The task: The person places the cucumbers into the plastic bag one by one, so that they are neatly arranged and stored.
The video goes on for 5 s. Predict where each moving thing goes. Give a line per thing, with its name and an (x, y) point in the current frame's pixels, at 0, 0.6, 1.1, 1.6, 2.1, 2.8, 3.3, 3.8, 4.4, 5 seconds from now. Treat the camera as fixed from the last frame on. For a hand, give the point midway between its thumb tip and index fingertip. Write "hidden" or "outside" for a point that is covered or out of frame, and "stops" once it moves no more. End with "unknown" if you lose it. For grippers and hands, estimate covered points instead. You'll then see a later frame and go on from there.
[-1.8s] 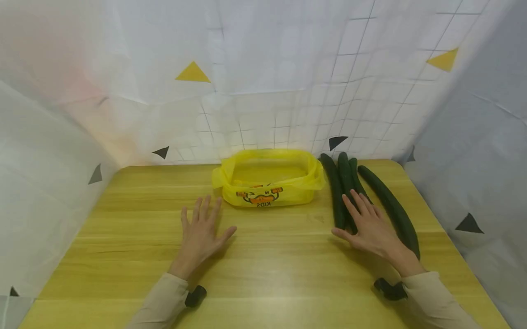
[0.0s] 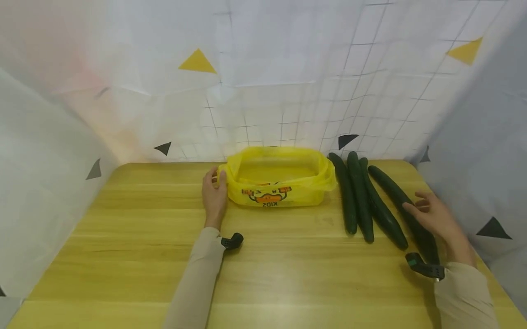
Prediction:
long dark green cucumber: (408, 209) (409, 208) (410, 208) (410, 207) (415, 190) (426, 161) (417, 146) (410, 140) (408, 124) (390, 109)
right hand: (417, 198) (413, 203) (414, 203) (414, 202) (423, 188) (437, 168) (424, 158) (414, 154) (409, 141) (389, 130)

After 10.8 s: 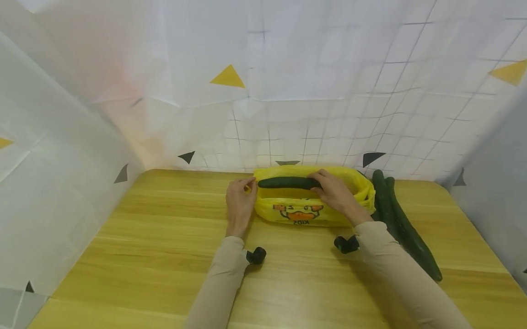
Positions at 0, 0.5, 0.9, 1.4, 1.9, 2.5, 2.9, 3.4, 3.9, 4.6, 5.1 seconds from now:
right hand: (314, 183) (314, 182) (313, 181) (314, 182) (314, 183) (314, 184) (315, 184) (322, 183) (332, 183) (350, 193) (364, 196)

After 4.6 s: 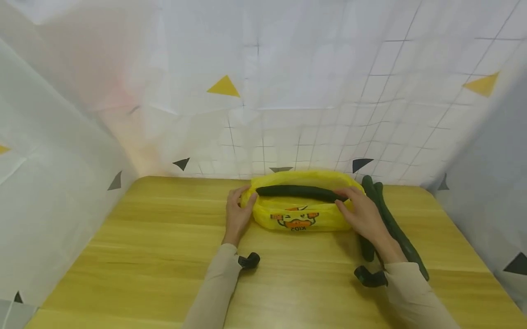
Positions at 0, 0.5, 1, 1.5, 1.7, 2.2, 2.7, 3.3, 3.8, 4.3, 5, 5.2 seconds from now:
right hand: (341, 196) (355, 199) (371, 199) (385, 197) (389, 196) (395, 200) (392, 204) (385, 208) (383, 209) (383, 209) (392, 215) (394, 217)

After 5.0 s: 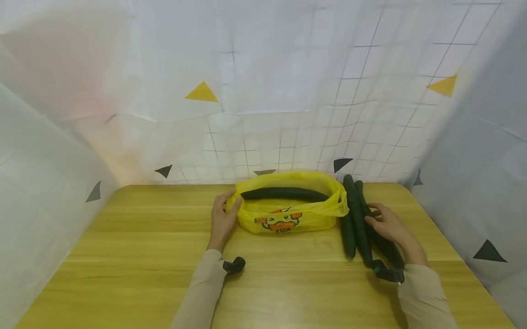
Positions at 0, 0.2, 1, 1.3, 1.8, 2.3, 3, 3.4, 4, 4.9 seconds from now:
curved dark green cucumber: (378, 235) (378, 235) (379, 234) (380, 233) (382, 230) (383, 222) (383, 207) (380, 201) (369, 185) (374, 164)
right hand: (372, 211) (374, 213) (378, 215) (381, 214) (384, 212) (386, 205) (390, 195) (382, 192) (380, 185) (376, 172)

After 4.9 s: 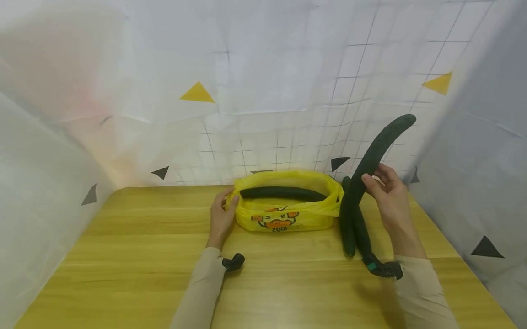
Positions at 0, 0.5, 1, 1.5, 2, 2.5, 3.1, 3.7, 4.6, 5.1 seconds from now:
curved dark green cucumber: (368, 163) (368, 157) (369, 154) (368, 152) (362, 150) (349, 156) (333, 159) (321, 164) (302, 180) (291, 184)
right hand: (372, 171) (370, 166) (369, 162) (366, 160) (360, 159) (348, 165) (335, 171) (326, 175) (306, 184) (297, 186)

